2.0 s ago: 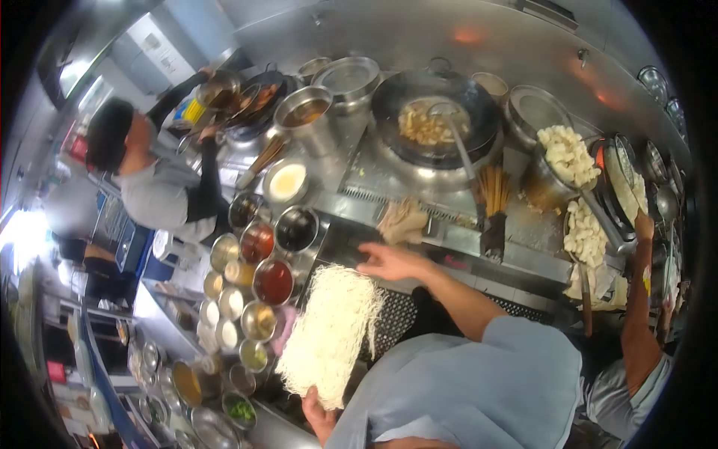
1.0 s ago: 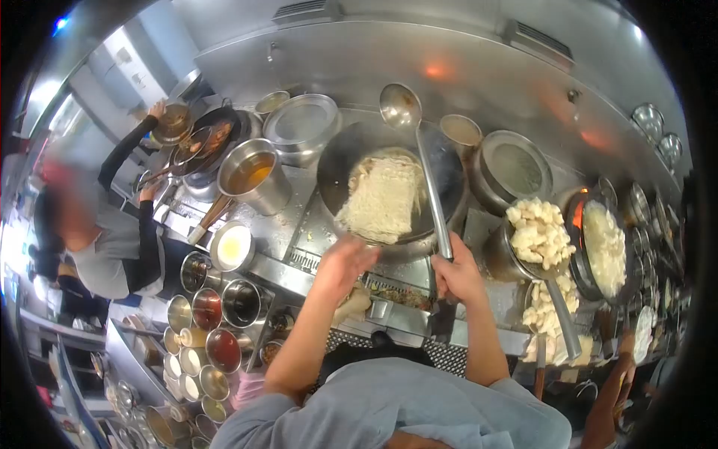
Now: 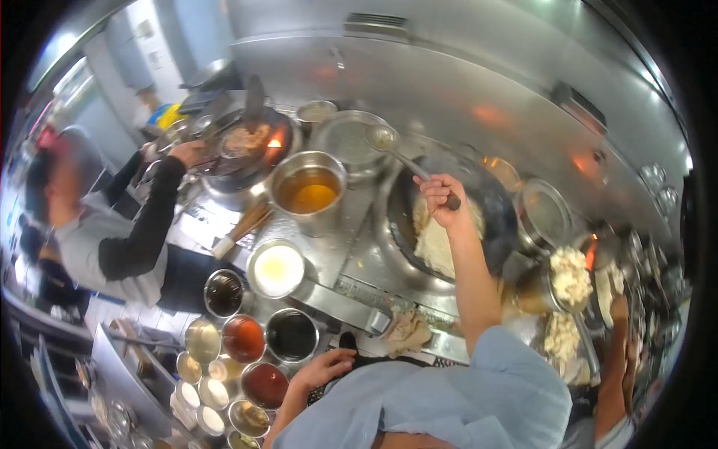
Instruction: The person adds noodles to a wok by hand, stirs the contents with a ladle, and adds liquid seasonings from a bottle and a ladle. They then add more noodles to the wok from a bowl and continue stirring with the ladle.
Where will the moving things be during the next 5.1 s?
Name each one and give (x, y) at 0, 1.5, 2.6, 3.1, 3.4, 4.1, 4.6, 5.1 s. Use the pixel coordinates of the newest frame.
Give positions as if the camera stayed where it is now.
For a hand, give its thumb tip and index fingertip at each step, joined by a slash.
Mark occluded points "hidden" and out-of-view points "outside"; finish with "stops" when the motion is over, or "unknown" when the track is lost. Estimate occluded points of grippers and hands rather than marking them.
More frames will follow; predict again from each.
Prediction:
long steel ladle: (404, 159) (490, 203) (305, 383) (314, 390) (315, 387) (375, 375) (495, 252) (303, 392)
left hand: (349, 364)/(353, 354) (375, 427)/(376, 428) (292, 422)/(284, 418) (301, 429)/(295, 430) (318, 434)/(316, 433) (333, 433)/(331, 432) (345, 428)/(349, 430) (325, 420)/(321, 410)
right hand: (435, 176)/(418, 178) (530, 237)/(513, 226) (372, 421)/(360, 402) (383, 421)/(370, 403) (391, 422)/(376, 403) (436, 404)/(410, 393) (487, 314)/(490, 295) (346, 448)/(340, 444)

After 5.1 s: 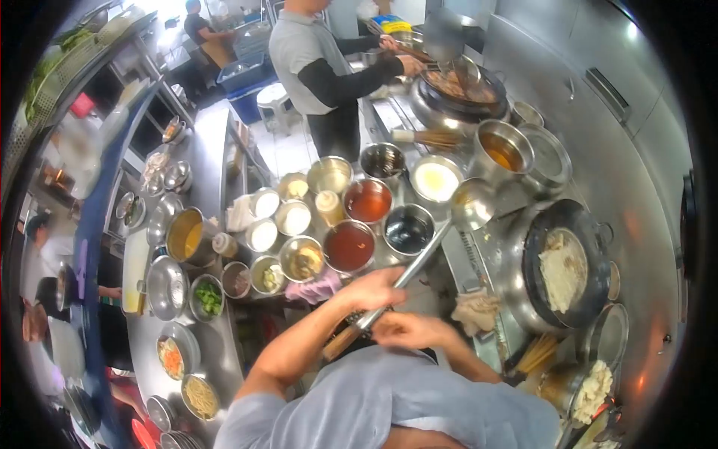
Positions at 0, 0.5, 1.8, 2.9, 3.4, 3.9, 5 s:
long steel ladle: (432, 247) (340, 265) (330, 196) (262, 250) (237, 299) (251, 297) (253, 264)
metal sauce spoon: (387, 161) (386, 166) (400, 167) (384, 159) (383, 166) stops
left hand: (404, 295)/(404, 288) (313, 322)/(315, 319) (335, 214)/(337, 218) (276, 308)/(278, 313) (254, 353)/(256, 353) (269, 340)/(273, 341) (270, 312)/(271, 313)
right hand: (382, 340)/(378, 333) (392, 163)/(399, 162) (409, 168)/(412, 174) (381, 150)/(388, 153) (286, 193)/(289, 186) (293, 189)/(297, 187) (301, 168)/(301, 173)

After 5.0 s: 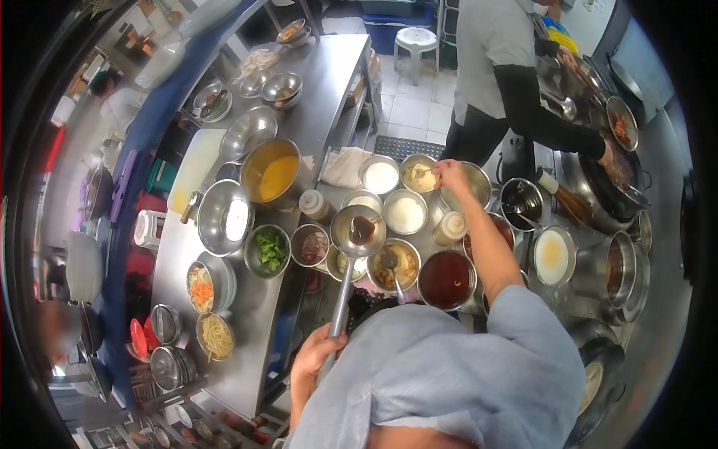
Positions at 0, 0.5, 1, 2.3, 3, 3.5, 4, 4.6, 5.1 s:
long steel ladle: (348, 273) (357, 264) (339, 278) (344, 283) (344, 285) (316, 305) (327, 286) (307, 302) (309, 300)
squeeze bottle of dark sauce: (315, 207) (315, 207) (315, 207) (315, 207) (315, 207) (315, 207) (315, 207) (313, 209) (294, 164)
small metal seasoning spoon: (424, 172) (429, 175) (414, 214) (409, 212) (410, 190) (367, 215) (371, 205) (395, 206) (395, 206)
left hand: (345, 339)/(344, 338) (352, 322)/(354, 320) (335, 342)/(336, 340) (344, 347)/(345, 346) (341, 347)/(341, 346) (326, 361)/(327, 361) (334, 343)/(336, 342) (317, 364)/(322, 362) (314, 359)/(319, 356)
right hand: (441, 163)/(437, 165) (450, 173)/(446, 172) (416, 244)/(416, 227) (420, 198)/(420, 202) (419, 181)/(415, 186) (378, 205)/(378, 207) (394, 186)/(389, 194) (315, 223)/(316, 186) (295, 190)/(292, 134)

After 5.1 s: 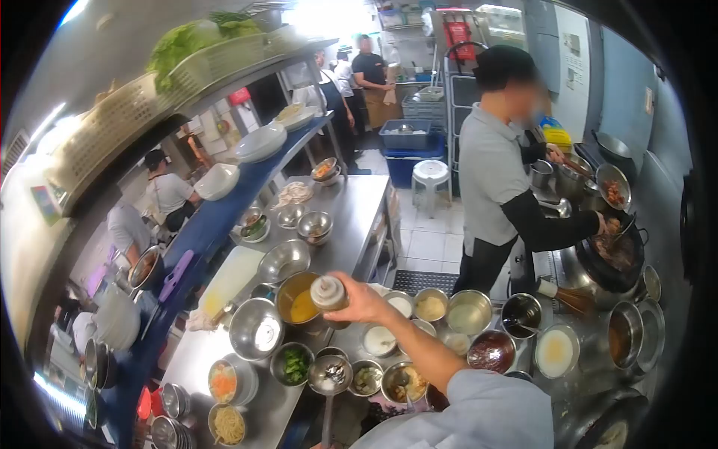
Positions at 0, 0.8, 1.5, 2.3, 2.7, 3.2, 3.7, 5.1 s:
long steel ladle: (329, 402) (331, 393) (340, 389) (327, 384) (321, 381) (320, 406) (330, 399) (317, 396)
squeeze bottle of dark sauce: (330, 297) (372, 379) (368, 373) (377, 390) (369, 376) (346, 325) stops
squeeze bottle of amber oil: (457, 346) (457, 346) (457, 346) (457, 346) (457, 346) (457, 346) (453, 350) (374, 396)
left hand: (327, 448)/(332, 447) (338, 439)/(338, 441) (344, 437)/(344, 438) unknown
right hand: (328, 316)/(329, 274) (376, 401)/(379, 365) (372, 397)/(378, 358) (372, 375)/(365, 386) (364, 372)/(362, 362) (339, 339)/(351, 315) (453, 362)/(457, 331) (363, 384)/(353, 400)

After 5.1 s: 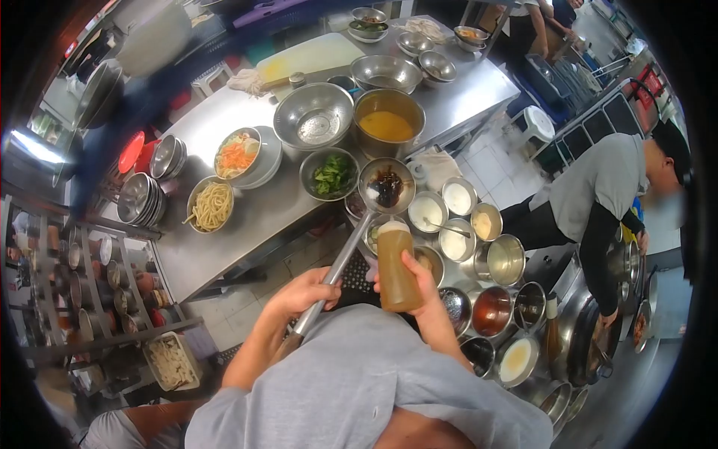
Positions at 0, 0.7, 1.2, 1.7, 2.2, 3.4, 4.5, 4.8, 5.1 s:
long steel ladle: (359, 232) (379, 225) (386, 226) outside outside outside outside outside outside
squeeze bottle of amber oil: (397, 267) (468, 260) (477, 276) (477, 276) (477, 276) hidden hidden hidden hidden
left hand: (340, 294)/(338, 289) (353, 285)/(352, 279) (352, 262)/(350, 264) (453, 434)/(448, 428) (354, 400)/(361, 389) outside unknown
right hand: (408, 251)/(382, 260) (452, 270)/(478, 247) (489, 318)/(476, 313) outside/(415, 445) outside outside outside outside outside

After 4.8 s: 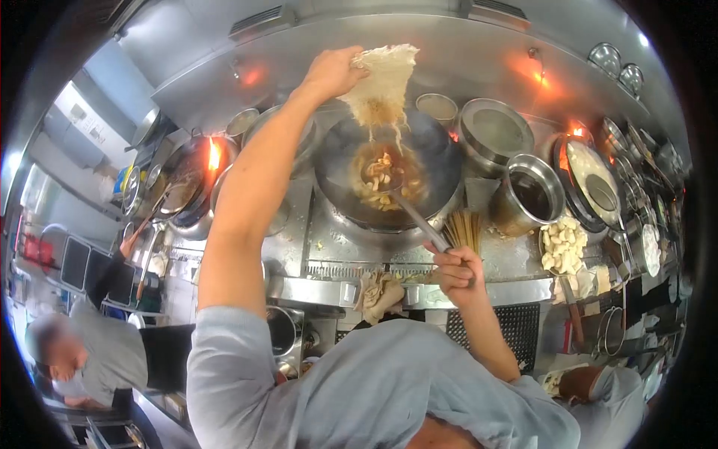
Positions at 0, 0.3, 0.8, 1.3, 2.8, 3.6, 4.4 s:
block of pale noodles: (380, 85) (384, 97) (390, 191) (407, 186) (374, 180) (380, 163) (384, 158)
long steel ladle: (411, 210) (443, 187) (429, 203) (444, 203) (409, 185) (424, 177) (431, 189)
left hand: (366, 72)/(358, 51) (364, 102)/(360, 81) (368, 209)/(376, 197) (392, 197)/(415, 187) (367, 202)/(386, 190) (376, 160)/(379, 142) (370, 159)/(372, 145)
right hand: (453, 251)/(431, 243) (456, 264)/(454, 241) (454, 263)/(458, 232) (461, 271)/(459, 251) (458, 242)/(454, 214) (453, 227)/(451, 206) (465, 244)/(464, 220)

